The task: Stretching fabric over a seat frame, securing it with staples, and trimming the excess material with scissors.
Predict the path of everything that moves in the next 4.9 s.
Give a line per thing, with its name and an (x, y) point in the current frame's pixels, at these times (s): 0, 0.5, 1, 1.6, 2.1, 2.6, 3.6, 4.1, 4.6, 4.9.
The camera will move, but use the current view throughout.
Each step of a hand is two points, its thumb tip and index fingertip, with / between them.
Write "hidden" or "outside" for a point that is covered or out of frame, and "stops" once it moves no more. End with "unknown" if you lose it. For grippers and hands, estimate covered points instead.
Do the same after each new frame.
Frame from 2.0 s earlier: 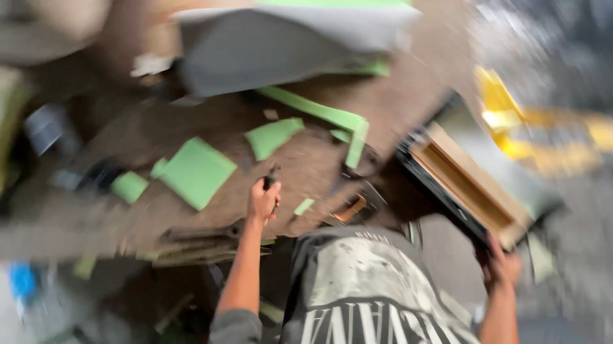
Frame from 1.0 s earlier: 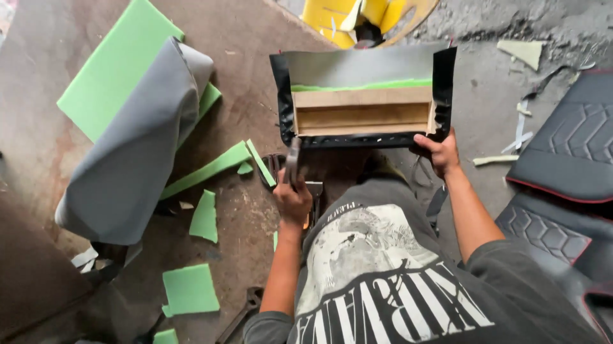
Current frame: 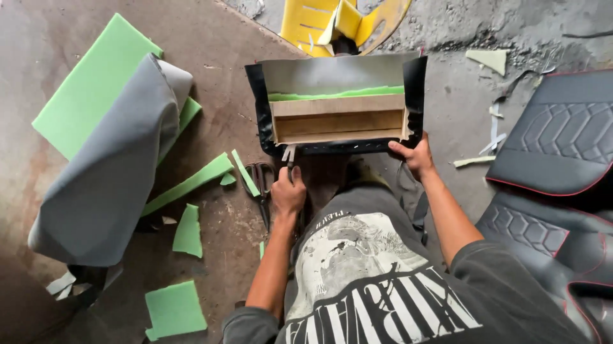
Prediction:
metal pliers: (289, 161) (310, 163) (310, 163) (329, 159) (338, 157) (350, 153) (366, 158) (391, 152) (385, 149) (401, 149)
left hand: (298, 172)/(294, 178) (313, 170)/(306, 175) (317, 168)/(312, 178) (334, 167)/(327, 174) (342, 169)/(334, 175) (350, 168)/(344, 169) (371, 164)/(359, 167) (387, 166)/(379, 163) (388, 158)/(381, 157) (406, 156)/(388, 155)
right hand: (383, 141)/(406, 129) (383, 141)/(405, 130) (386, 142)/(410, 132) (383, 144)/(407, 135) (387, 144)/(412, 135) (385, 141)/(408, 134) (390, 131)/(402, 131) (397, 125)/(407, 130) (434, 106)/(406, 114) (431, 87)/(402, 110)

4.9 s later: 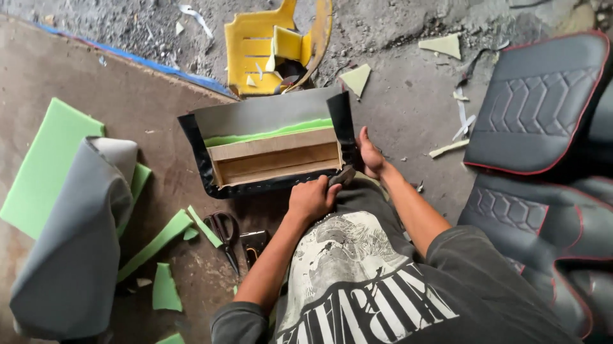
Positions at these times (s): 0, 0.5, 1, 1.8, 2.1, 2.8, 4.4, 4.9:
wooden seat frame with black vinyl cover: (271, 148) (283, 146) (275, 147) (151, 291) (117, 320) outside (216, 295) (233, 283)
metal pliers: (340, 178) (302, 180) (216, 251) outside hidden hidden hidden hidden
left hand: (339, 189)/(326, 189) (300, 189)/(293, 192) (223, 253)/(207, 261) (265, 308)/(184, 291) (162, 330)/outside outside outside/(113, 339) outside
right hand: (348, 120)/(334, 139) (347, 124)/(339, 129) (328, 132)/(327, 129) (157, 316)/(160, 236) (163, 322)/(135, 282) (193, 302)/(135, 297) unknown

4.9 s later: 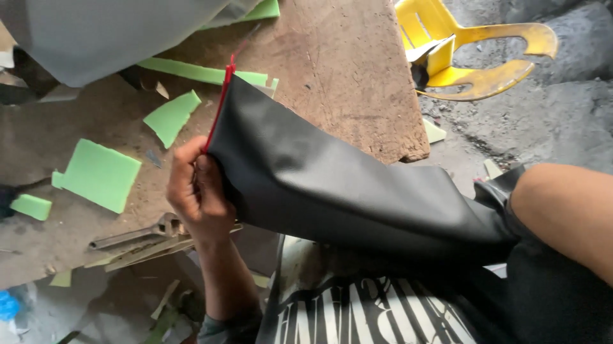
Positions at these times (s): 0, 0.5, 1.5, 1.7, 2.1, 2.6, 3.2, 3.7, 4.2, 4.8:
wooden seat frame with black vinyl cover: (354, 196) (359, 195) (301, 171) (277, 157) (288, 155) (296, 161) (290, 168) (294, 168) (292, 180) (297, 175)
left hand: (200, 154)/(214, 141) (199, 154)/(210, 139) (221, 137)/(231, 123) (217, 136)/(232, 123) (227, 119)/(239, 115) (223, 129)/(238, 117) (227, 135)/(238, 126) (220, 138)/(232, 130) (212, 146)/(217, 154) (225, 134)/(239, 131)

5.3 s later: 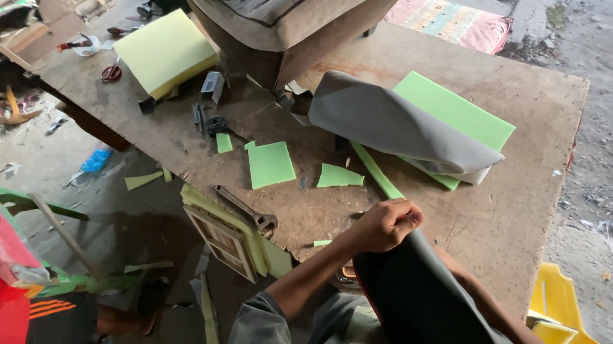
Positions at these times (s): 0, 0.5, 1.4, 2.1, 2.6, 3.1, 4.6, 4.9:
wooden seat frame with black vinyl cover: (417, 291) (421, 296) (457, 299) (482, 324) (488, 331) stops
metal staple gun with orange trim: (347, 274) (347, 274) (347, 274) (347, 274) (428, 257) (424, 254) (399, 253) (353, 220)
left hand: (422, 216)/(419, 223) (432, 214)/(422, 232) (380, 267)/(374, 253) (360, 293)/(359, 277) (396, 277)/(384, 275) (403, 270)/(391, 269) (402, 266)/(386, 263) (366, 237)/(356, 217)
right hand: (473, 280)/(470, 270) (470, 319)/(463, 281) (451, 239)/(447, 249) (424, 251)/(431, 259) stops

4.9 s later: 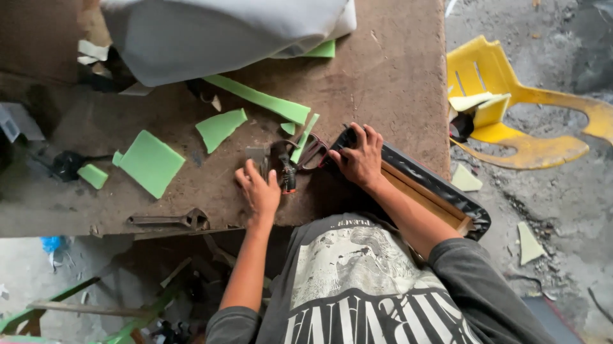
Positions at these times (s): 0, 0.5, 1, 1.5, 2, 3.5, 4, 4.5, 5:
wooden seat frame with black vinyl cover: (417, 186) (418, 187) (416, 190) (415, 184) (415, 191) (389, 174) (385, 205) (382, 174) (360, 174)
metal pliers: (287, 169) (287, 156) (317, 168) (318, 165) (296, 160) (285, 157) stops
left hand: (277, 172)/(255, 161) (296, 172)/(285, 159) (316, 185)/(307, 172) (320, 185)/(312, 175) (309, 169)/(303, 165) (335, 153)/(330, 147) (304, 206)/(303, 226) (296, 219)/(296, 224) (302, 229)/(303, 221)

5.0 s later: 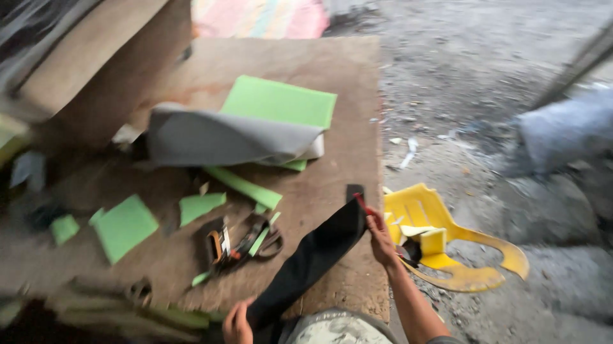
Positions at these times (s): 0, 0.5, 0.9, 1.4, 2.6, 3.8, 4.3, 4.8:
wooden seat frame with black vinyl cover: (308, 263) (313, 257) (326, 251) (303, 251) (293, 250) (304, 252) (311, 245) (312, 244)
left hand: (245, 306)/(248, 298) (253, 294)/(254, 297) (259, 285)/(263, 299) (272, 274)/(282, 248) (289, 270)/(275, 237) (289, 229)/(292, 222) (299, 210)/(300, 217) (299, 204)/(302, 211)
right hand: (369, 218)/(367, 208) (363, 219)/(360, 207) (372, 190)/(370, 189) (321, 237)/(319, 230) (316, 227)/(317, 238) (308, 238)/(313, 232) (310, 226)/(315, 225) (311, 213)/(319, 226)

